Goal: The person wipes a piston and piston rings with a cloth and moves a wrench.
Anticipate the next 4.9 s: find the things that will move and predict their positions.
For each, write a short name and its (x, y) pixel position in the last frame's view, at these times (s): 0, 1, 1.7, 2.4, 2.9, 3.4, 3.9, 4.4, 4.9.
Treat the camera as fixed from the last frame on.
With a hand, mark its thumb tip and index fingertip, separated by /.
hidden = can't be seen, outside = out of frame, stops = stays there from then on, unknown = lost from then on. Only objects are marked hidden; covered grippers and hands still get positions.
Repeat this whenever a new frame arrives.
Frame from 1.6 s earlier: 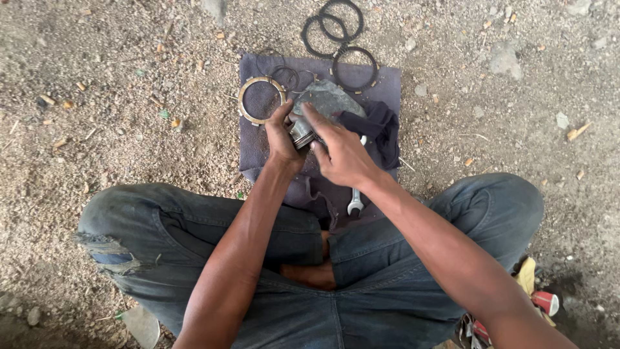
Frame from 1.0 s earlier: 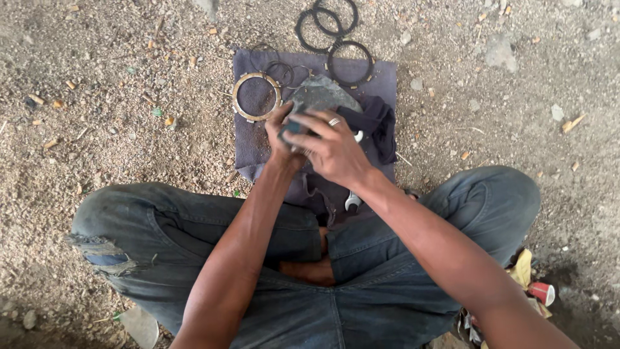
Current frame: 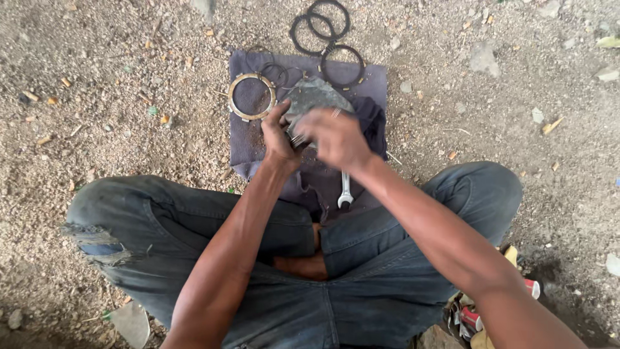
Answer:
small dark abrasive cloth: hidden (302, 124) (303, 117) (312, 125) (329, 114) hidden hidden hidden (321, 129)
right hand: (320, 132)/(299, 128) (317, 149)/(300, 144) (315, 131)/(299, 130) (322, 124)/(300, 120) (336, 106)/(322, 99) (310, 139)/(295, 137) (322, 140)/(305, 137) (320, 131)/(304, 138) (333, 127)/(313, 123)

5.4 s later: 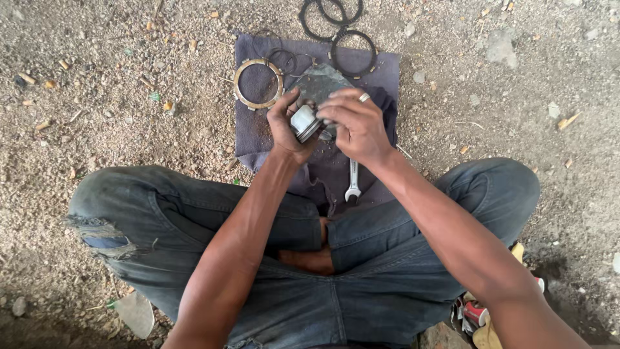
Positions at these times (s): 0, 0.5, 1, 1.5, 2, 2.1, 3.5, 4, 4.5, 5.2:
silver metal piston: (305, 123) (301, 121) (306, 122) (308, 120) (310, 121) (308, 120) (313, 128) (312, 128) (315, 136) (311, 131)
small dark abrasive cloth: (327, 120) (335, 112) (342, 105) (326, 120) (346, 105) (328, 107) (348, 131) (341, 127) (335, 121) (340, 130)
left hand: (292, 90)/(308, 101) (288, 92)/(305, 102) (287, 87)/(303, 100) (290, 92)/(308, 101) (293, 91)/(317, 101) (293, 90)/(314, 94) (313, 93)/(327, 109) (317, 101)/(337, 110) (322, 110)/(336, 120) (316, 107)/(330, 112)
right hand: (339, 114)/(322, 115) (332, 129)/(312, 124) (347, 100)/(333, 96) (337, 121)/(321, 116) (341, 99)/(334, 92) (328, 113)/(327, 98) (331, 126)/(333, 126) (327, 126)/(331, 126) (331, 135)/(337, 136) (328, 127)/(333, 130)

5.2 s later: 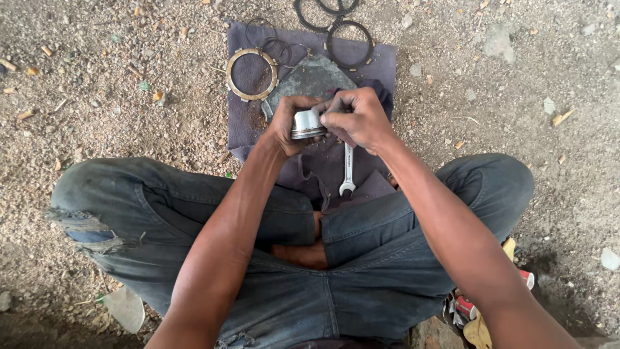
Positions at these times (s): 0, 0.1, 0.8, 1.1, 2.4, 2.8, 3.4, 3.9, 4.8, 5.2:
small dark abrasive cloth: (336, 122) (330, 115) (331, 108) (330, 113) (331, 120) (331, 130) (330, 139) (330, 139) (336, 145) (338, 145)
right hand: (325, 119)/(329, 122) (325, 125)/(331, 128) (324, 120)/(333, 121) (321, 127)/(328, 128) (322, 129)/(331, 130) (320, 124)/(330, 130) (316, 127)/(326, 130) (314, 130)/(328, 130) (317, 133)/(333, 135) (319, 133)/(335, 137)

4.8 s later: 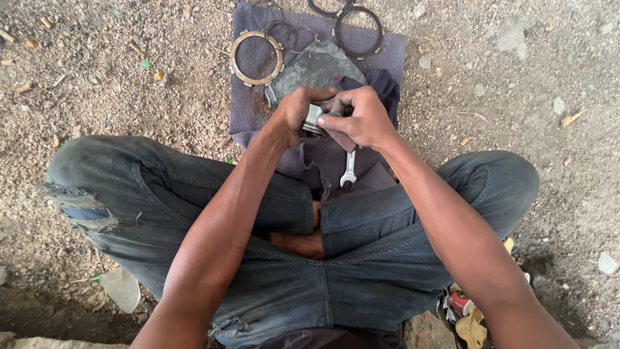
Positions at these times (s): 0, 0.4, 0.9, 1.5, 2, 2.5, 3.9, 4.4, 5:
silver metal piston: (314, 118) (312, 118) (302, 97) (305, 95) (307, 99) (303, 97) (313, 100) (296, 81) (309, 99)
small dark abrasive cloth: (340, 135) (342, 135) (349, 101) (335, 89) (334, 89) (324, 92) (336, 83) (343, 87) (324, 92)
left hand: (329, 89)/(332, 103) (328, 86)/(334, 102) (296, 59)/(309, 77) (297, 67)/(308, 73) (293, 68)/(304, 75) (289, 68)/(293, 67) (300, 74)/(311, 73) (278, 56)/(293, 56) (306, 76)/(302, 73)
right hand: (322, 121)/(338, 125) (324, 121)/(340, 126) (342, 83)/(350, 92) (322, 88)/(322, 80) (334, 85)/(319, 78) (330, 96)/(314, 90) (345, 68)/(341, 79) (347, 69)/(335, 73) (332, 77)/(331, 82)

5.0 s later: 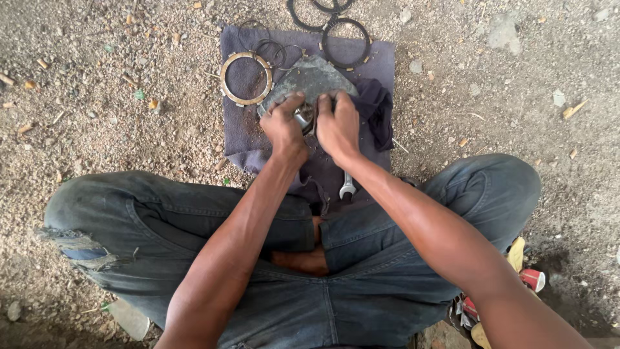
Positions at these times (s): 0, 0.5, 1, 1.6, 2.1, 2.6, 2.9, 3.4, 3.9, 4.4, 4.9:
small dark abrasive cloth: (318, 110) (316, 113) (319, 108) (322, 106) (321, 110) (319, 111) (325, 105) (321, 107) (337, 93) (317, 107) (317, 110)
left hand: (298, 97)/(294, 93) (298, 100)/(295, 93) (297, 91)/(299, 87) (298, 91)/(302, 90) (292, 91)/(304, 90) (295, 92)/(298, 92) (297, 99)/(303, 95) (294, 94)/(302, 89) (284, 85)/(303, 84) (277, 82)/(288, 84) (282, 86)/(293, 89)
right hand: (324, 95)/(324, 99) (325, 92)/(328, 97) (329, 92)/(329, 102) (334, 88)/(337, 94) (329, 92)/(331, 99) (328, 96)/(330, 98) (333, 84)/(336, 93) (330, 88)/(332, 97) (352, 68)/(347, 78) (322, 86)/(327, 93) (322, 93)/(331, 93)

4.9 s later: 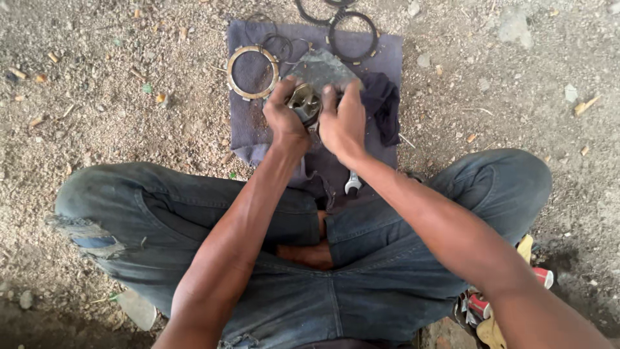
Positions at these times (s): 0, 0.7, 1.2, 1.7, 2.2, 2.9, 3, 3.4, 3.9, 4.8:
small dark abrasive cloth: (323, 103) (327, 103) (326, 101) (327, 98) (328, 95) (328, 103) (329, 101) (325, 97) (324, 96) (349, 86)
right hand: (328, 85)/(338, 86) (331, 80)/(342, 84) (329, 80)/(339, 85) (331, 78)/(340, 85) (331, 74)/(341, 81) (332, 84)/(343, 84) (332, 81)/(343, 85) (329, 77)/(343, 82) (329, 76)/(338, 83) (362, 56)/(365, 68)

